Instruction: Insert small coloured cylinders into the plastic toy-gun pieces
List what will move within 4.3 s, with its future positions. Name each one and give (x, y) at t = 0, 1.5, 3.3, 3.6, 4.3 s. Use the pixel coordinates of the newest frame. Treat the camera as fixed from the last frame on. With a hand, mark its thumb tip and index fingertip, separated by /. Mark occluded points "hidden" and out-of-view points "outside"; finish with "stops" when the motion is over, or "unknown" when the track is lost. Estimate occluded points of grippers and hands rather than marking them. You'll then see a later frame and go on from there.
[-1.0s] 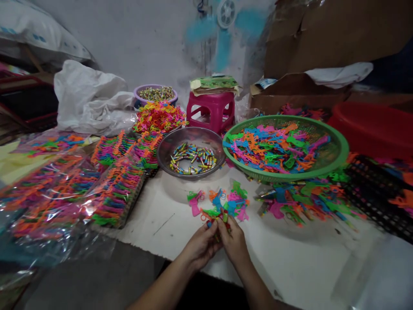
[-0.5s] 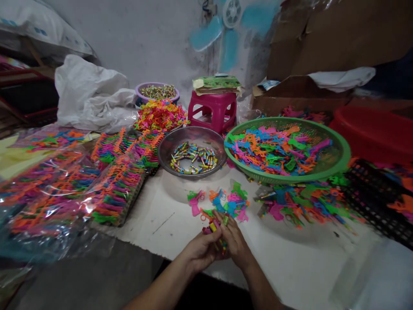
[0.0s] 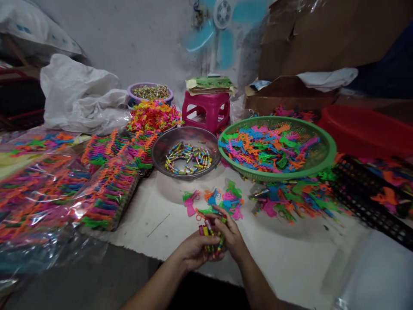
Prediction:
handful of small coloured cylinders: (212, 239) (198, 224) (201, 228) (194, 216) (199, 222)
blue and orange toy gun: hidden (214, 204) (219, 212) hidden hidden
left hand: (220, 240)/(222, 233) (206, 216)/(206, 215) (213, 230)/(213, 226) (210, 217)/(205, 219) (211, 225)/(208, 220)
right hand: (216, 220)/(212, 206) (207, 238)/(207, 235) (215, 221)/(215, 230) unknown

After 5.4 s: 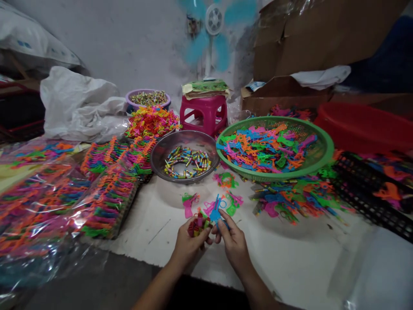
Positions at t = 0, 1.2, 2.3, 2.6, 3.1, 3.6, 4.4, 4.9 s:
handful of small coloured cylinders: (197, 226) (201, 228) (202, 233) (193, 222) (189, 222) (197, 226) (204, 233) (186, 212)
blue and pink toy gun: (215, 212) (270, 200) (270, 200) hidden hidden hidden hidden hidden
green and pink toy gun: (233, 204) (226, 212) (216, 218) (258, 203) (252, 209) (252, 209) (252, 209) hidden
orange and green toy gun: (204, 218) (204, 218) (204, 218) (204, 218) (205, 222) (221, 219) (222, 219) (254, 207)
pink and green toy gun: (189, 204) (189, 204) (189, 204) (189, 204) (189, 204) (189, 204) (189, 204) (198, 205)
left hand: (211, 227)/(208, 224) (213, 229)/(209, 221) (214, 236)/(214, 229) (203, 224)/(201, 220) (206, 225)/(201, 232) (209, 225)/(204, 222) (217, 234)/(214, 232) (195, 213)/(193, 210)
right hand: (219, 222)/(217, 210) (228, 216)/(226, 219) (218, 227)/(220, 233) (251, 210)/(254, 210) (217, 218)/(212, 226) (217, 216)/(218, 221) (218, 218)/(219, 224) (247, 208)/(247, 206)

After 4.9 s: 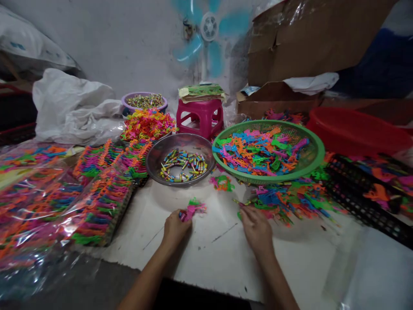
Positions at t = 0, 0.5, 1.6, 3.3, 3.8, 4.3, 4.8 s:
handful of small coloured cylinders: (182, 216) (193, 233) (195, 229) (176, 222) (190, 226) (194, 229) (198, 234)
pink and green toy gun: (194, 209) (206, 220) (218, 223) hidden hidden hidden hidden
orange and green toy gun: (222, 183) (222, 183) (222, 183) (203, 215) (211, 217) (222, 218) (214, 222)
green and pink toy gun: (227, 186) (227, 186) (227, 186) (192, 216) (187, 215) stops
left hand: (191, 218)/(189, 215) (201, 230)/(207, 237) (204, 227)/(204, 222) (186, 218)/(184, 212) (200, 222)/(200, 222) (202, 227)/(203, 230) (209, 235)/(207, 233)
right hand: (243, 211)/(243, 210) (217, 220)/(209, 225) (215, 222)/(215, 232) (210, 217)/(215, 213) (220, 219)/(227, 219) (216, 220)/(215, 222) (209, 222)/(210, 228)

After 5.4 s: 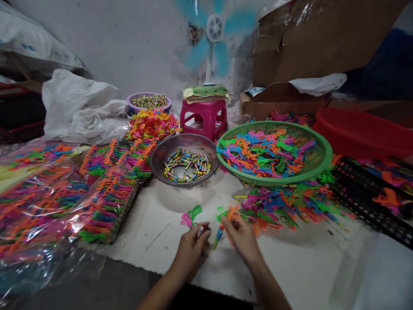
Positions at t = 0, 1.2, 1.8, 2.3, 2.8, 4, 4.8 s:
orange and green toy gun: (228, 217) (263, 226) (263, 226) (263, 226) (263, 226) hidden hidden
green and pink toy gun: (191, 216) (218, 219) (217, 220) (225, 225) (242, 216) hidden hidden
green plastic basket: (274, 152) (274, 152) (274, 152) (274, 152) (274, 152) (267, 144) (267, 144)
left hand: (206, 230)/(209, 223) (210, 230)/(208, 237) (209, 237)/(210, 235) (217, 245)/(218, 235) (213, 238)/(213, 224) (208, 233)/(207, 224) (187, 182)/(190, 176)
right hand: (228, 215)/(228, 224) (219, 221)/(219, 234) (216, 229)/(215, 236) (225, 233)/(221, 240) (241, 218)/(241, 224) (304, 158)/(302, 161) (232, 157)/(227, 147)

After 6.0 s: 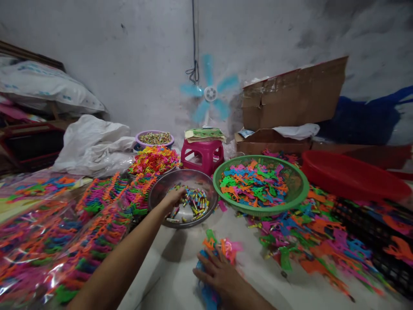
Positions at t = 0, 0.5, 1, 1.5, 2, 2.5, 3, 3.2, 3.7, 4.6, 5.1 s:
handful of toy-gun pieces: (218, 258) (220, 259) (220, 259) (220, 259) (221, 259) (229, 254) stops
handful of small coloured cylinders: (179, 196) (185, 300) (183, 302) (174, 295) outside (193, 301) outside outside outside (191, 307) outside
blue and pink toy gun: hidden hidden hidden (204, 284) (205, 293) outside (220, 301) (217, 299) (219, 302) (276, 267) (276, 267)
blue toy gun: hidden hidden hidden hidden hidden hidden hidden hidden hidden (208, 308) (215, 300)
left hand: (189, 191)/(189, 196) (186, 268)/(192, 284) (188, 286)/(192, 285) (180, 302)/(182, 283) (147, 299)/(147, 295) (202, 292)/(205, 292) outside/(203, 304) outside/(206, 309) outside outside outside/(205, 309)
right hand: (211, 294)/(193, 270) (191, 309)/(190, 280) outside/(187, 302) outside (209, 272)/(214, 259) outside/(222, 295) (218, 307)/outside outside outside (222, 304)/(214, 298) (212, 292)/(212, 294)

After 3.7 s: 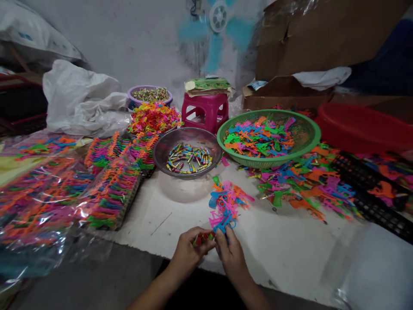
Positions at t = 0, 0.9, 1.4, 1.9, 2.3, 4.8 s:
handful of small coloured cylinders: (203, 239) (199, 227) (200, 233) (206, 237) (194, 209) (116, 299)
blue and pink toy gun: (223, 223) (275, 200) (275, 200) (275, 200) hidden hidden
blue toy gun: hidden (215, 226) (221, 221) (223, 222) (276, 206) hidden
left hand: (216, 240)/(215, 235) (212, 232)/(211, 232) (211, 232)/(210, 229) (218, 237)/(218, 237) (203, 208)/(203, 204) (117, 303)/(131, 292)
right hand: (219, 228)/(218, 234) (225, 225)/(218, 222) (217, 218)/(216, 220) (217, 221)/(216, 221) (265, 204)/(276, 203) unknown

